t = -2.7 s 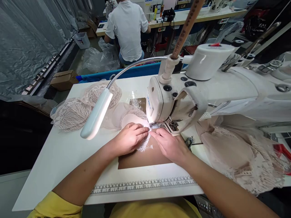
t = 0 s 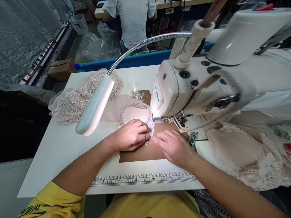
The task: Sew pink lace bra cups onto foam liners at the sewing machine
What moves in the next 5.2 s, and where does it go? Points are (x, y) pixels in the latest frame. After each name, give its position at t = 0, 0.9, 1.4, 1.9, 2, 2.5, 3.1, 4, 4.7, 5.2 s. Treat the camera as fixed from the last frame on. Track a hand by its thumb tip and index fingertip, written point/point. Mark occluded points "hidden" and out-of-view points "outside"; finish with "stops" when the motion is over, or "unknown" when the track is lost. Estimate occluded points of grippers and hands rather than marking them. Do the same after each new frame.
pink lace bra cup with foam liner: (136, 118) (136, 116) (133, 112) (133, 118) (137, 124) (138, 127) (131, 129) (137, 132) (136, 125) (133, 115)
left hand: (147, 140)/(151, 138) (149, 131)/(154, 125) (146, 126)/(152, 122) (147, 131)/(144, 124) (148, 137)/(142, 132) (139, 137)/(141, 141) (142, 126)/(133, 130) (147, 138)/(153, 132) (147, 134)/(154, 126) (142, 125)/(148, 118)
right hand: (162, 141)/(153, 140) (166, 135)/(155, 130) (166, 132)/(154, 125) (166, 131)/(155, 124) (165, 131)/(156, 124) (163, 131)/(155, 126) (149, 128)/(147, 121) (168, 148)/(158, 144) (165, 143)/(158, 140) (162, 134)/(153, 128)

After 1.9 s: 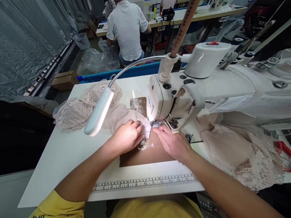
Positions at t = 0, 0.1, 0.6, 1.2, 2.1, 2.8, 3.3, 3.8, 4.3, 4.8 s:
pink lace bra cup with foam liner: (132, 123) (136, 129) (137, 131) (130, 134) (136, 137) (135, 130) (132, 120) (131, 118) (129, 127) (138, 152)
black thread snips: (189, 139) (189, 139) (189, 139) (189, 139) (189, 139) (189, 139) (189, 139) (183, 142) (177, 145) (171, 140)
left hand: (145, 135)/(143, 129) (146, 140)/(141, 136) (138, 141)/(140, 145) (140, 130)/(132, 134) (145, 142)/(152, 136) (146, 138)/(152, 130) (140, 129)/(146, 123) (141, 128)/(142, 119) (134, 133)/(137, 135) (137, 139)/(136, 121)
right hand: (163, 135)/(153, 128) (163, 134)/(154, 129) (160, 134)/(153, 131) (147, 132)/(145, 125) (166, 151)/(157, 147) (163, 146)/(156, 144) (159, 137)/(151, 132) (169, 138)/(158, 130) (191, 147)/(176, 143) (185, 145)/(171, 136)

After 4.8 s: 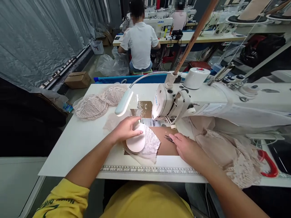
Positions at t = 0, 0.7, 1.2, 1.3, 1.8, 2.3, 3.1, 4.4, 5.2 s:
pink lace bra cup with foam liner: (141, 143) (140, 150) (141, 152) (141, 153) (140, 151) (141, 154) (143, 156) (148, 153) (144, 160)
black thread snips: (170, 139) (156, 134) (154, 135) (156, 137) (154, 135) (155, 135) (155, 139) (158, 137) (155, 141)
left hand: (142, 132)/(142, 119) (146, 135)/(148, 136) (147, 138)/(150, 138) (147, 138)/(151, 139) (134, 131)/(134, 131) (149, 140)/(147, 141) (149, 141)/(148, 142) (131, 148)/(133, 141) (146, 141)/(147, 142)
right hand: (181, 144)/(170, 136) (155, 135)/(149, 129) (151, 135)/(147, 134) (149, 138)/(146, 132) (149, 137)/(150, 140) (151, 136)/(149, 136) (152, 139)/(149, 139) (154, 141)/(153, 143) (152, 142)/(147, 138)

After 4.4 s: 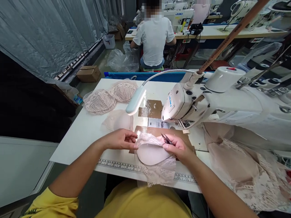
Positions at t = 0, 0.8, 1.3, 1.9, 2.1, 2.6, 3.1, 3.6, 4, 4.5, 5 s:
pink lace bra cup with foam liner: (155, 156) (150, 162) (150, 159) (164, 166) (165, 169) stops
pink lace bra cup with foam liner: (119, 122) (119, 122) (119, 122) (127, 141) (127, 143) (129, 146) (132, 147) (134, 146) stops
black thread snips: (166, 140) (162, 144) (167, 142) (166, 138) (152, 137) (155, 132) (155, 132) (152, 134) (153, 134) (152, 135) (152, 133)
left hand: (138, 148)/(139, 140) (154, 143)/(154, 143) (142, 130)/(139, 132) (139, 127)/(136, 129) (140, 127)/(136, 130) (135, 134)/(135, 134) (146, 136)/(145, 136) (147, 134)/(148, 135) (149, 137)/(147, 139) (139, 133)/(137, 134) (146, 136)/(146, 136)
right hand: (163, 144)/(160, 145) (159, 145)/(155, 140) (158, 143)/(157, 136) (158, 140)/(156, 138) (145, 138)/(146, 136) (149, 135)/(149, 136) (149, 134)/(147, 132) (151, 136)/(148, 131) (149, 135)/(148, 133) (147, 137)/(147, 140) (151, 134)/(148, 133)

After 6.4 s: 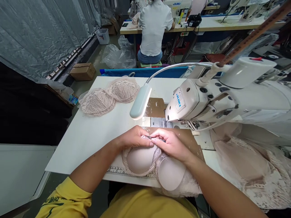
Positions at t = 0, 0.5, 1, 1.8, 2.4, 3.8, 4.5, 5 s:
pink lace bra cup with foam liner: (175, 176) (174, 174) (132, 160) hidden hidden hidden hidden hidden
pink lace bra cup with foam liner: (141, 158) (137, 162) (122, 152) hidden hidden hidden hidden hidden
black thread snips: (156, 139) (194, 155) (158, 139) (169, 141) (244, 169) (158, 159) (185, 149) (204, 154)
pink lace bra cup: hidden hidden hidden hidden hidden (136, 193) (128, 202) (166, 195)
left hand: (155, 145)/(148, 146) (148, 157)/(146, 147) (112, 144)/(110, 150) (123, 111)/(126, 104) (174, 203)/(186, 179) (155, 186)/(155, 172) (142, 190)/(146, 184) (147, 167)/(149, 151)
right hand: (152, 139)/(150, 139) (182, 157)/(183, 152) (150, 145)/(146, 147) (167, 143)/(159, 144) (252, 173)/(250, 167) (170, 177)/(157, 164) (184, 159)/(179, 149) (178, 196)/(169, 178)

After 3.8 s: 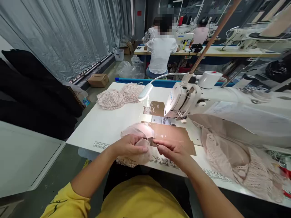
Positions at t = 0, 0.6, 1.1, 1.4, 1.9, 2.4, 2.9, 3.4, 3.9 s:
black thread snips: (155, 143) (179, 143) (195, 147) stops
pink mesh and lace cup piece: (138, 131) (137, 134) (140, 137) (121, 127) (114, 125) stops
pink lace bra cup: (135, 155) (129, 159) (158, 163) (158, 163) (158, 162) (151, 183) (153, 160) (155, 143) (160, 147)
left hand: (149, 148)/(151, 147) (140, 150)/(143, 152) (145, 146)/(148, 136) (125, 131)/(127, 123) (139, 157)/(145, 156) (153, 177)/(158, 150) (151, 150)/(144, 159) (142, 142)/(153, 139) (137, 164)/(134, 163)
right hand: (161, 147)/(153, 143) (176, 145)/(174, 140) (166, 160)/(162, 155) unknown

